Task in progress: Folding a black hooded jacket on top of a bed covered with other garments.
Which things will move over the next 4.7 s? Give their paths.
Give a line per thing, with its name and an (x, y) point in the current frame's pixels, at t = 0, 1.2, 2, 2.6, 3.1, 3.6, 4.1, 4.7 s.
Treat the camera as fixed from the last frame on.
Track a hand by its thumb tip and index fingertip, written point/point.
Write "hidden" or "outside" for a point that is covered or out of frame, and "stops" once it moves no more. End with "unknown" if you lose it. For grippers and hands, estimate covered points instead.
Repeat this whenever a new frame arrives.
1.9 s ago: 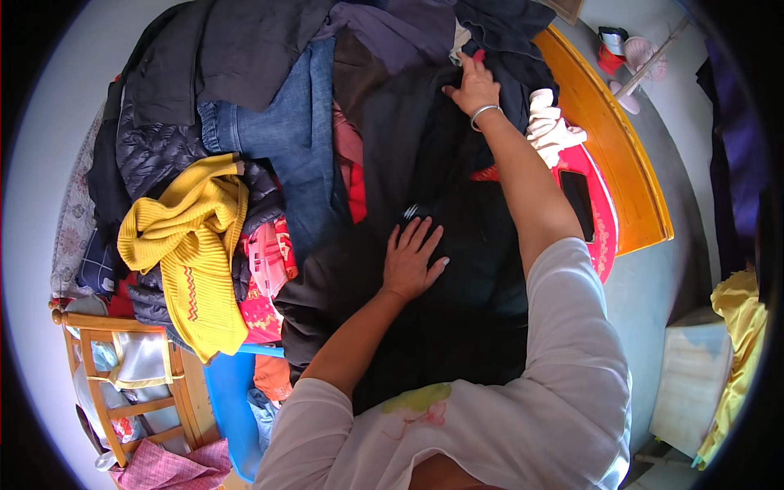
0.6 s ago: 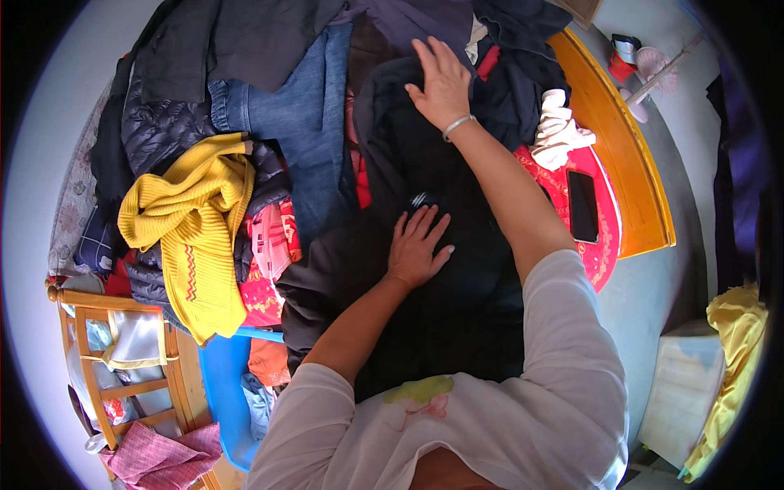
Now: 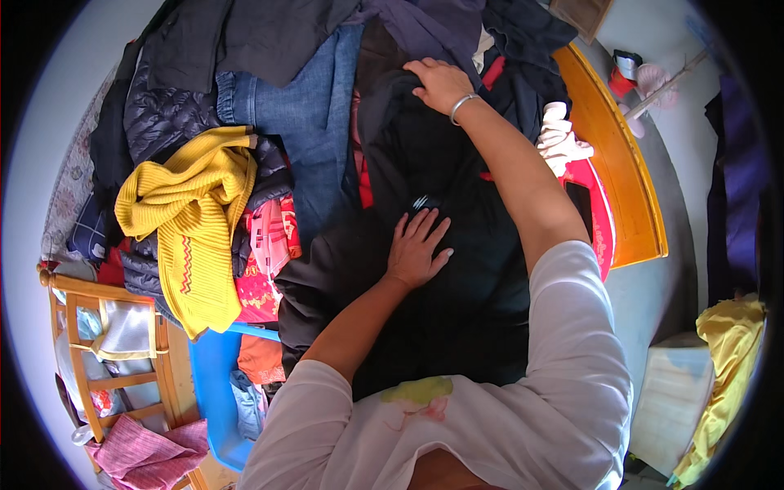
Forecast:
black hooded jacket: (431, 257) (462, 277) stops
right hand: (417, 88)/(409, 68) (560, 217)/(591, 199) (570, 213)/(595, 196) (579, 228)/(596, 198) (592, 200)/(599, 198) (590, 196)/(600, 189) (575, 183)/(590, 179) (546, 134)/(561, 119)

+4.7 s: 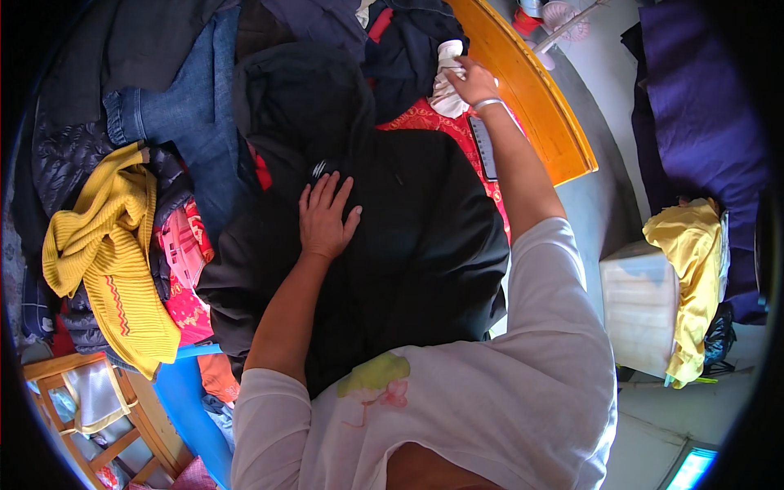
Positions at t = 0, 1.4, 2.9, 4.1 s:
black hooded jacket: (368, 235) (368, 235) (342, 243) (349, 237)
right hand: (442, 73)/(458, 56) (500, 155)/(498, 142) (298, 152)/(278, 110) (346, 107)/(356, 83)

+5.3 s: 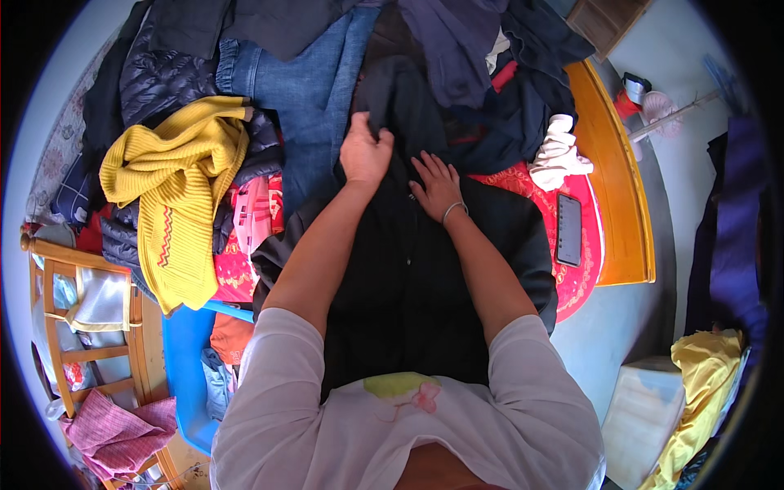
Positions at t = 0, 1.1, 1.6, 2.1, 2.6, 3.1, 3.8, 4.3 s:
left hand: (386, 131)/(369, 118) (402, 161)/(384, 137) (397, 155)/(389, 143) (422, 174)/(412, 150) (422, 177)/(413, 153) (423, 174)/(416, 148) (422, 175)/(416, 149) (362, 175)/(352, 151)
right hand: (413, 184)/(415, 159) (414, 129)/(423, 123) (391, 119)/(390, 119) (384, 126)/(402, 116) (377, 114)/(387, 98) (417, 96)/(428, 82) (398, 104)/(402, 93) (442, 56)/(445, 50)

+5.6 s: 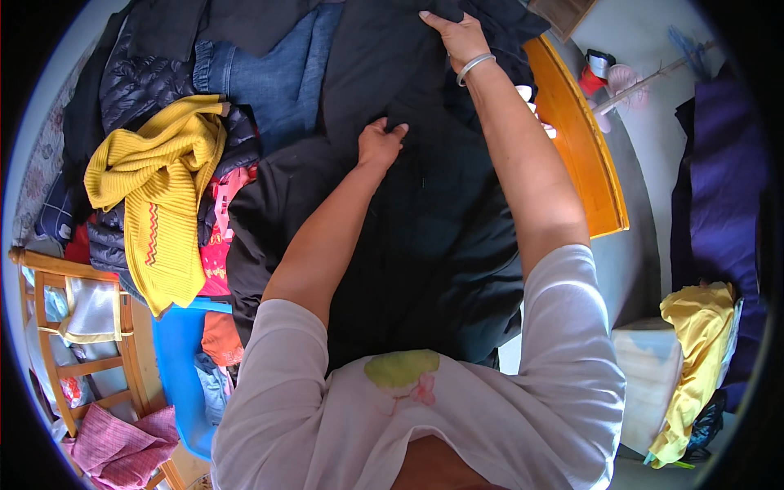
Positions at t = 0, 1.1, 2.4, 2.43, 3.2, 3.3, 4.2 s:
black hooded jacket: (398, 202) (390, 244) (391, 248) (390, 247) (378, 242) (377, 244) (376, 250)
left hand: (407, 126)/(391, 120) (343, 178)/(349, 176) (358, 153)/(341, 127) (372, 169)/(357, 140) unknown
right hand: (422, 15)/(422, 12) (446, 136)/(431, 98) (426, 276)/(395, 267) (426, 275)/(396, 266) (439, 145)/(443, 152) (440, 149)/(446, 152) unknown

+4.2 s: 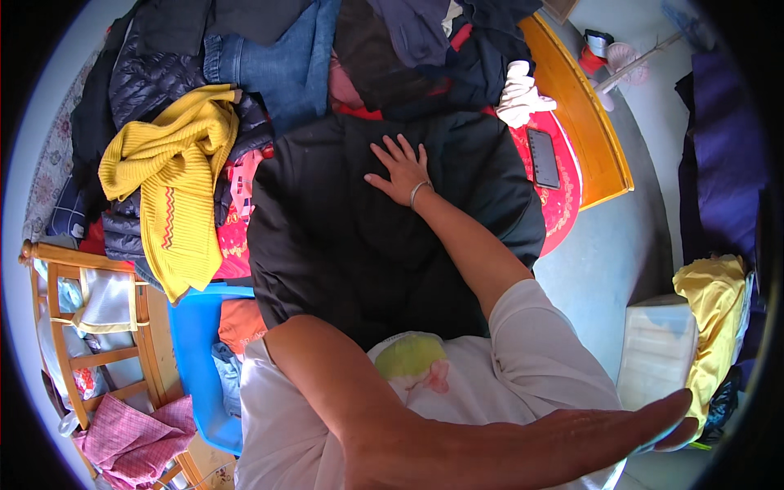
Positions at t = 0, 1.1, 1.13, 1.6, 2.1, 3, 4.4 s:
black hooded jacket: (394, 220) (394, 220) (394, 220) (387, 236) (397, 231) (407, 227) (396, 227)
left hand: outside/(613, 437) (342, 303)/(350, 264) (346, 307)/(354, 268) (303, 262)/(302, 260) (322, 166)/(308, 144) (460, 150)/(463, 138) (276, 172)/(271, 163)

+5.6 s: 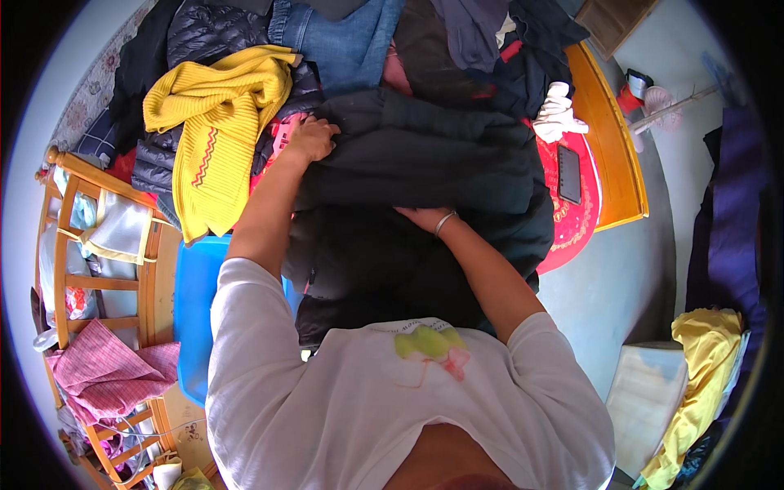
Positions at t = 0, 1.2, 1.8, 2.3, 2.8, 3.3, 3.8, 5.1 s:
black hooded jacket: (414, 206) (426, 217) (431, 212) (425, 202) (418, 204) (412, 208) stops
left hand: (329, 143)/(335, 132) (463, 180)/(453, 142) (477, 193)/(476, 158) (480, 186)/(478, 153) (476, 190)/(475, 169) (350, 125)/(343, 118) (338, 141)/(309, 128) (305, 120)/(292, 120)
right hand: (393, 209)/(400, 185) (438, 300)/(433, 268) (678, 224)/(671, 201) (444, 105)/(447, 78) (521, 167)/(533, 152) (476, 176)/(488, 155) (464, 168)/(476, 147) (527, 150)/(536, 141)

